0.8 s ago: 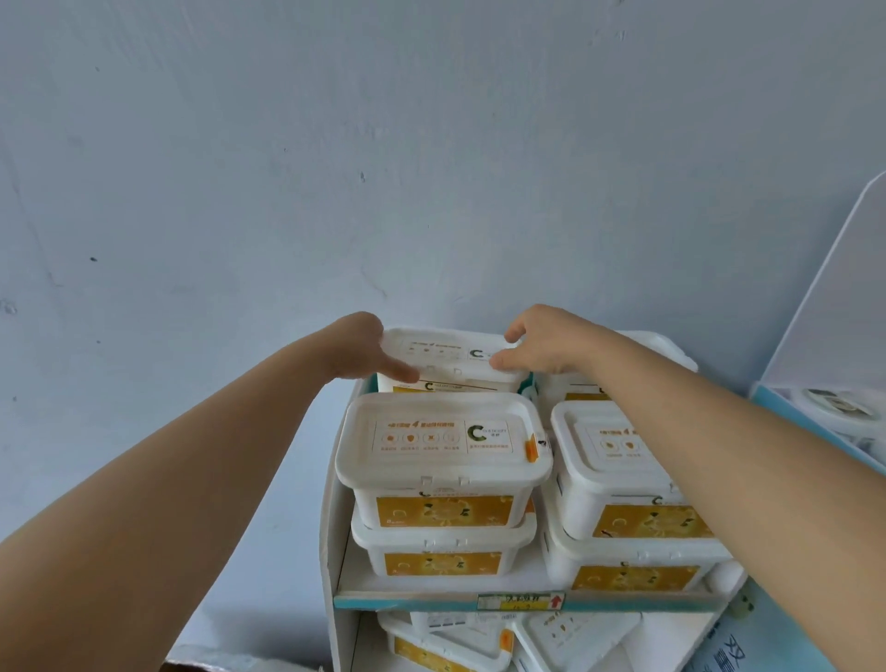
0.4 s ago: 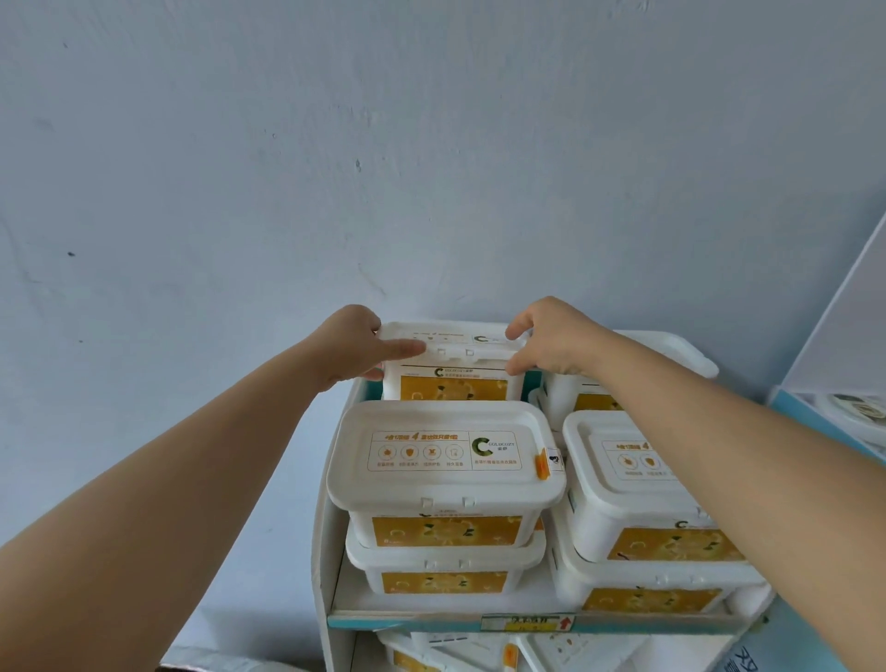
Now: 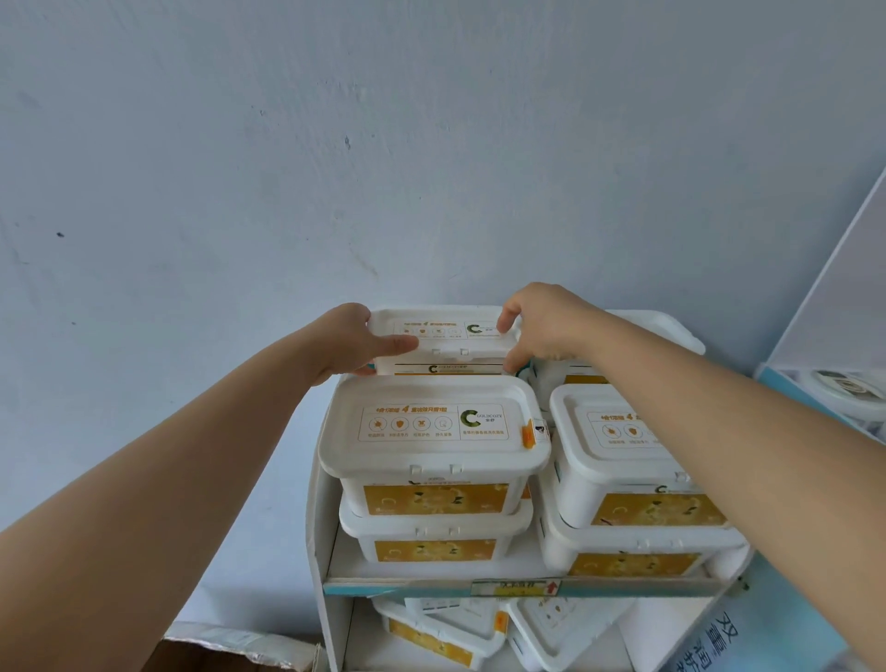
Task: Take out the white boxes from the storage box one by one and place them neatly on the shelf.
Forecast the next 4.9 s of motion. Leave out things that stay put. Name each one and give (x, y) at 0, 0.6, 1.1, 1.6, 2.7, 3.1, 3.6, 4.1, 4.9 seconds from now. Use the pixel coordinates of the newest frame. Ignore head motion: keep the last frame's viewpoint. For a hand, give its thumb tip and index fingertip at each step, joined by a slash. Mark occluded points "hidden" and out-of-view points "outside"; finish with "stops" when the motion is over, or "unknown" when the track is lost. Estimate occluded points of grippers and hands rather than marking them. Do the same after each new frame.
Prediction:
white lidded box with yellow label: (446, 607) (446, 607) (446, 607) (446, 607) (446, 607) (463, 602) (446, 604) outside outside
left hand: (418, 346)/(396, 343) (461, 362)/(443, 341) (463, 354)/(444, 342) (498, 408)/(472, 366) (436, 665)/(373, 605) (443, 641)/(381, 585) (438, 627)/(391, 601) outside/(442, 671) outside
right hand: (502, 370)/(495, 325) (586, 364)/(575, 352) (581, 359)/(575, 353) (561, 411)/(554, 387) (504, 641)/(544, 570) (493, 597)/(509, 576) (469, 620)/(490, 544) outside outside

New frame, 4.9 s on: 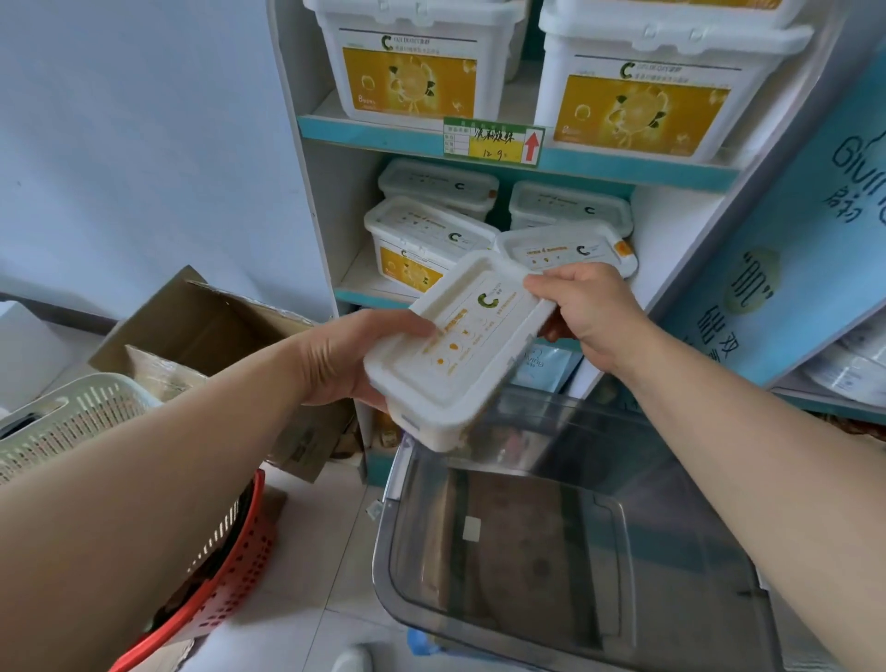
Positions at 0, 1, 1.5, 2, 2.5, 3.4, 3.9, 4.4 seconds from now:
white lidded box with yellow label: (461, 342) (433, 204) (431, 204) (420, 200) (417, 196) stops
white lidded box with yellow label: (422, 247) (422, 247) (422, 247) (414, 268) stops
white lidded box with yellow label: (568, 256) (568, 256) (568, 256) (568, 256) (568, 256) (557, 267) (550, 273) (549, 273)
left hand: (433, 336)/(443, 343) (383, 207)/(388, 175) (395, 203)/(394, 207) (373, 212)/(371, 225) (368, 211)/(367, 237) (445, 247)/(397, 254) (451, 252)/(397, 252) (449, 254)/(396, 252)
right hand: (526, 284)/(523, 294) (516, 187)/(500, 202) (469, 250)/(479, 237) (457, 232)/(472, 254) (461, 229)/(476, 248) (556, 274)/(566, 260) (529, 276)/(536, 275) (533, 274)/(541, 265)

